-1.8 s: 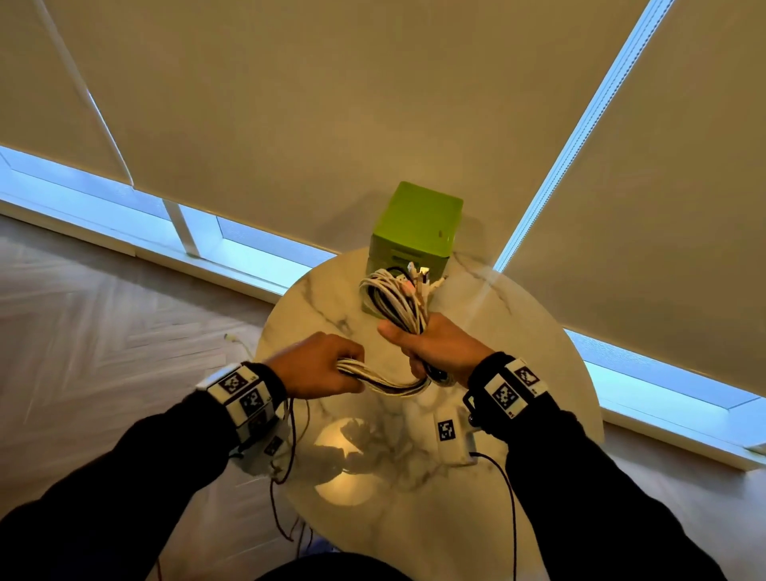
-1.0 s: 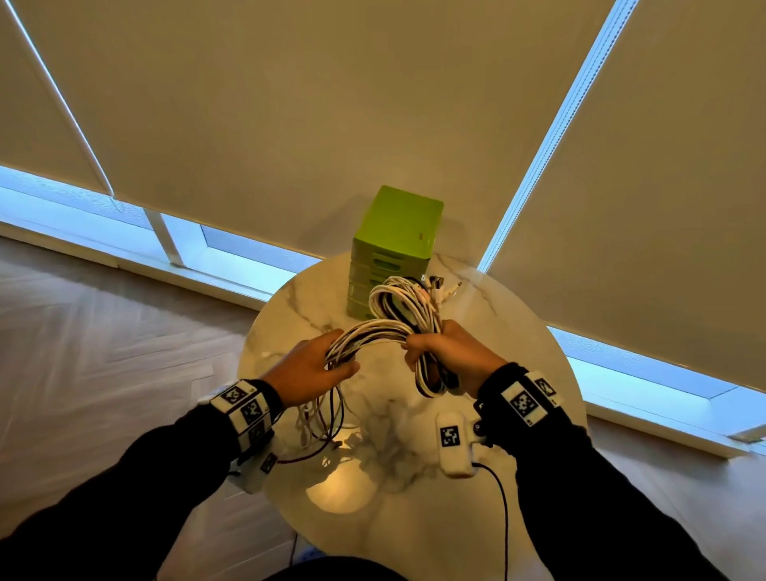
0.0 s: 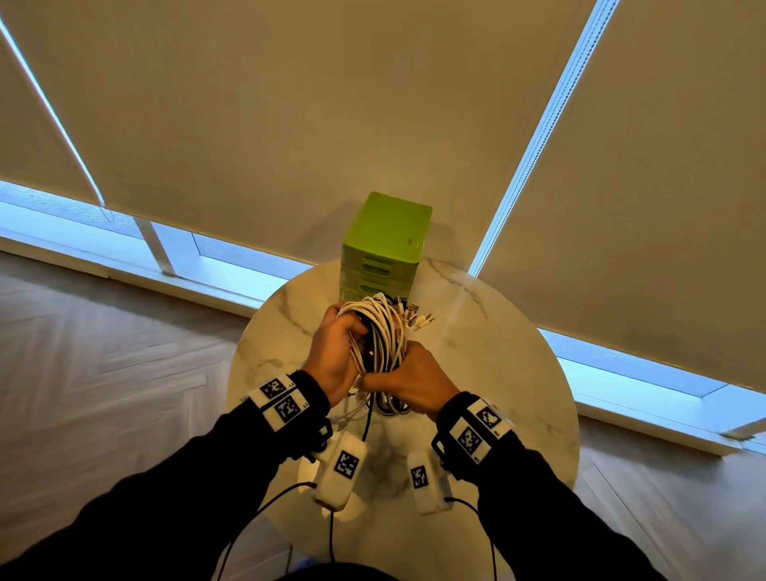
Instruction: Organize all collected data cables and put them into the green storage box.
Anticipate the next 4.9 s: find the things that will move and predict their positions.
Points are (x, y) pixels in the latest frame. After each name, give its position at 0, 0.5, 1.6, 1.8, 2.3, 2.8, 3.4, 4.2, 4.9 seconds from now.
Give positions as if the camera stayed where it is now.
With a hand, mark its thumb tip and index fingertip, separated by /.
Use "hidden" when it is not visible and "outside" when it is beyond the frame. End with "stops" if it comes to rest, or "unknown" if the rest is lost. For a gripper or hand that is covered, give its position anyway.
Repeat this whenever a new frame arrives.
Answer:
bundle of white and black data cables: (382, 347) (396, 338) (482, 304) (477, 306) (429, 335) (413, 354) (445, 352) (459, 341) (421, 363)
left hand: (362, 331)/(367, 307) (388, 314)/(370, 289) (389, 365)/(378, 352) (388, 349)/(416, 395) (379, 344)/(383, 339) (402, 339)/(396, 333) (406, 340)/(413, 335) (407, 321)/(380, 286) (384, 301)/(435, 327)
right hand: (357, 384)/(363, 358) (375, 365)/(375, 353) (447, 312)/(454, 310) (438, 310)/(444, 311) (400, 350)/(400, 343) (383, 383)/(371, 360) (411, 369)/(411, 356) (424, 359)/(422, 345) (397, 385)/(397, 361)

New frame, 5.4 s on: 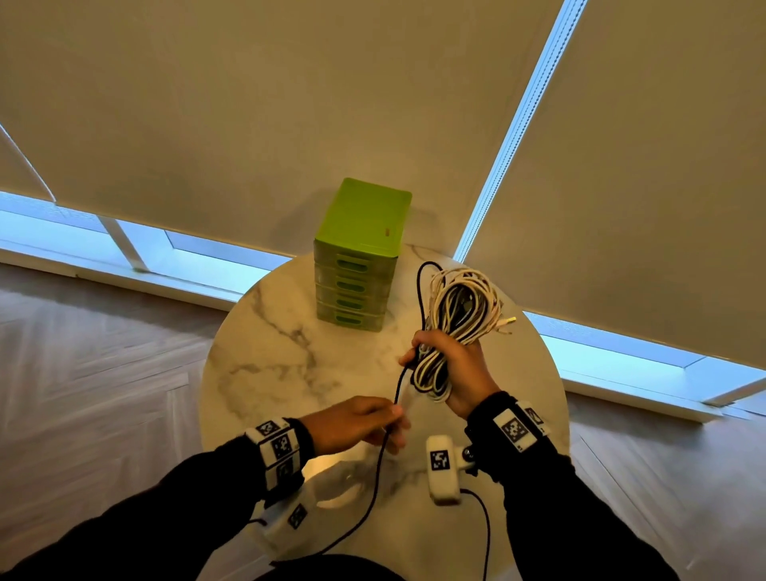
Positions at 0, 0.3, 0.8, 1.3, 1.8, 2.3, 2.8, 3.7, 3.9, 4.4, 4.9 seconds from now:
bundle of white and black data cables: (455, 326) (455, 328) (410, 360) (400, 367) (399, 361) (437, 339) (426, 378) (384, 366) (388, 365) (387, 364) (381, 363)
left hand: (401, 403)/(407, 426) (380, 398)/(349, 402) (366, 309)/(374, 309) (373, 307)/(382, 310) (358, 298)/(374, 294) (379, 375)/(373, 417) (351, 372)/(322, 374) (341, 297)/(390, 321) (353, 297)/(396, 319) (417, 356)/(364, 294) (387, 343)/(380, 325)
right hand: (417, 339)/(418, 343) (430, 352)/(433, 348) (386, 385)/(382, 361) (368, 398)/(371, 361) (377, 390)/(375, 385) (396, 344)/(398, 343) (411, 410)/(409, 401) (366, 395)/(379, 373) (376, 392)/(378, 375) (366, 391)/(358, 376) (368, 391)/(362, 373)

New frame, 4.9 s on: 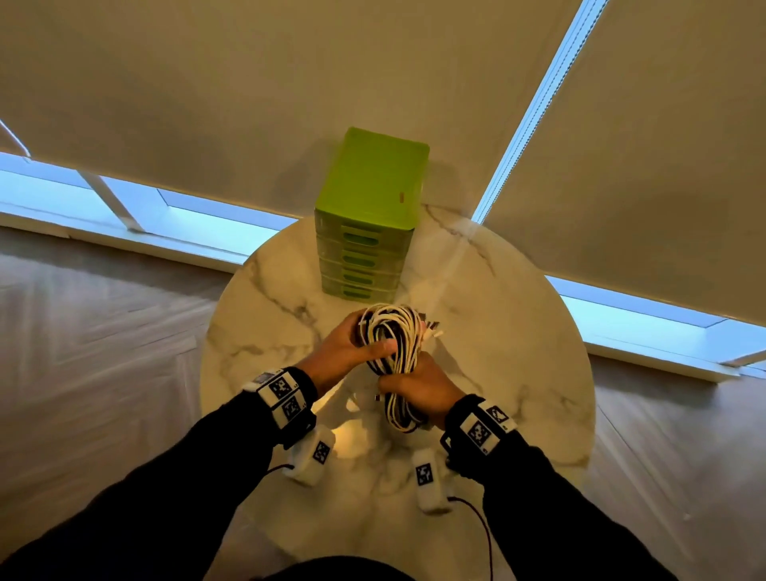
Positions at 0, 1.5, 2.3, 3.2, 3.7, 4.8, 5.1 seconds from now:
bundle of white and black data cables: (396, 357) (390, 376) (338, 321) (344, 335) (345, 336) (340, 327) (341, 326)
translucent drawer with green handle: (357, 292) (339, 352) (337, 344) (338, 356) stops
left hand: (404, 338)/(394, 313) (324, 383)/(334, 391) (310, 365)/(305, 345) (364, 316)/(370, 311) (358, 321)/(376, 310) (349, 331)/(352, 298) (344, 323)/(340, 295)
right hand: (381, 387)/(374, 365) (375, 400)/(375, 393) (311, 320)/(327, 324) (337, 325)/(359, 323) (328, 332)/(356, 320) (307, 379)/(359, 311) (332, 387)/(351, 311)

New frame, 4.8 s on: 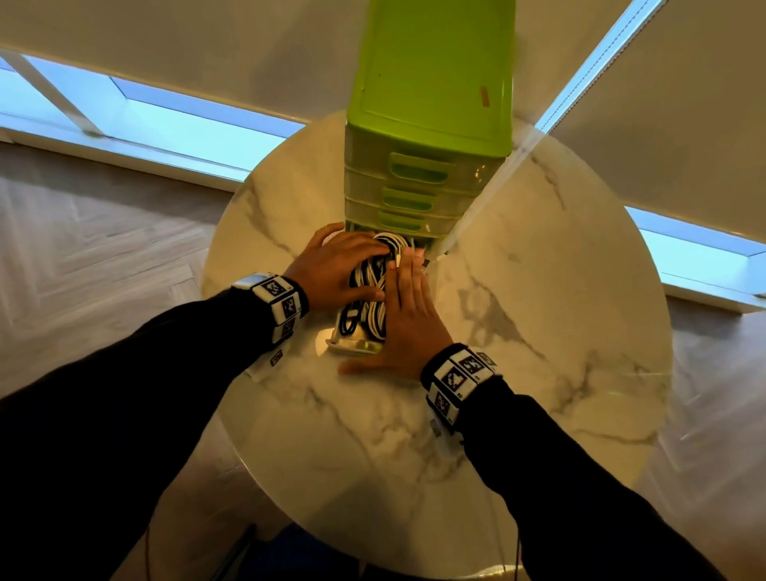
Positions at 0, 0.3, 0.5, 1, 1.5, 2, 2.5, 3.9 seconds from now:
bundle of white and black data cables: (373, 287) (374, 284) (375, 283) (372, 257) (373, 260) (376, 259) (385, 246) hidden
translucent drawer with green handle: (367, 319) (367, 319) (366, 319) (370, 289) (369, 290) (372, 290) (380, 272) (395, 233)
left hand: (385, 294)/(386, 244) (380, 284)/(370, 241) (372, 262)/(342, 190) (369, 220)/(350, 177) (391, 227)/(354, 175) (393, 227)/(356, 175) (375, 218)/(353, 177) (365, 221)/(352, 199)
right hand: (337, 361)/(397, 264) (365, 361)/(385, 264) (369, 361)/(386, 264) (370, 325)/(387, 225) (363, 317)/(388, 229) (366, 309)/(401, 245) (409, 286)/(409, 257) (444, 241)/(450, 214)

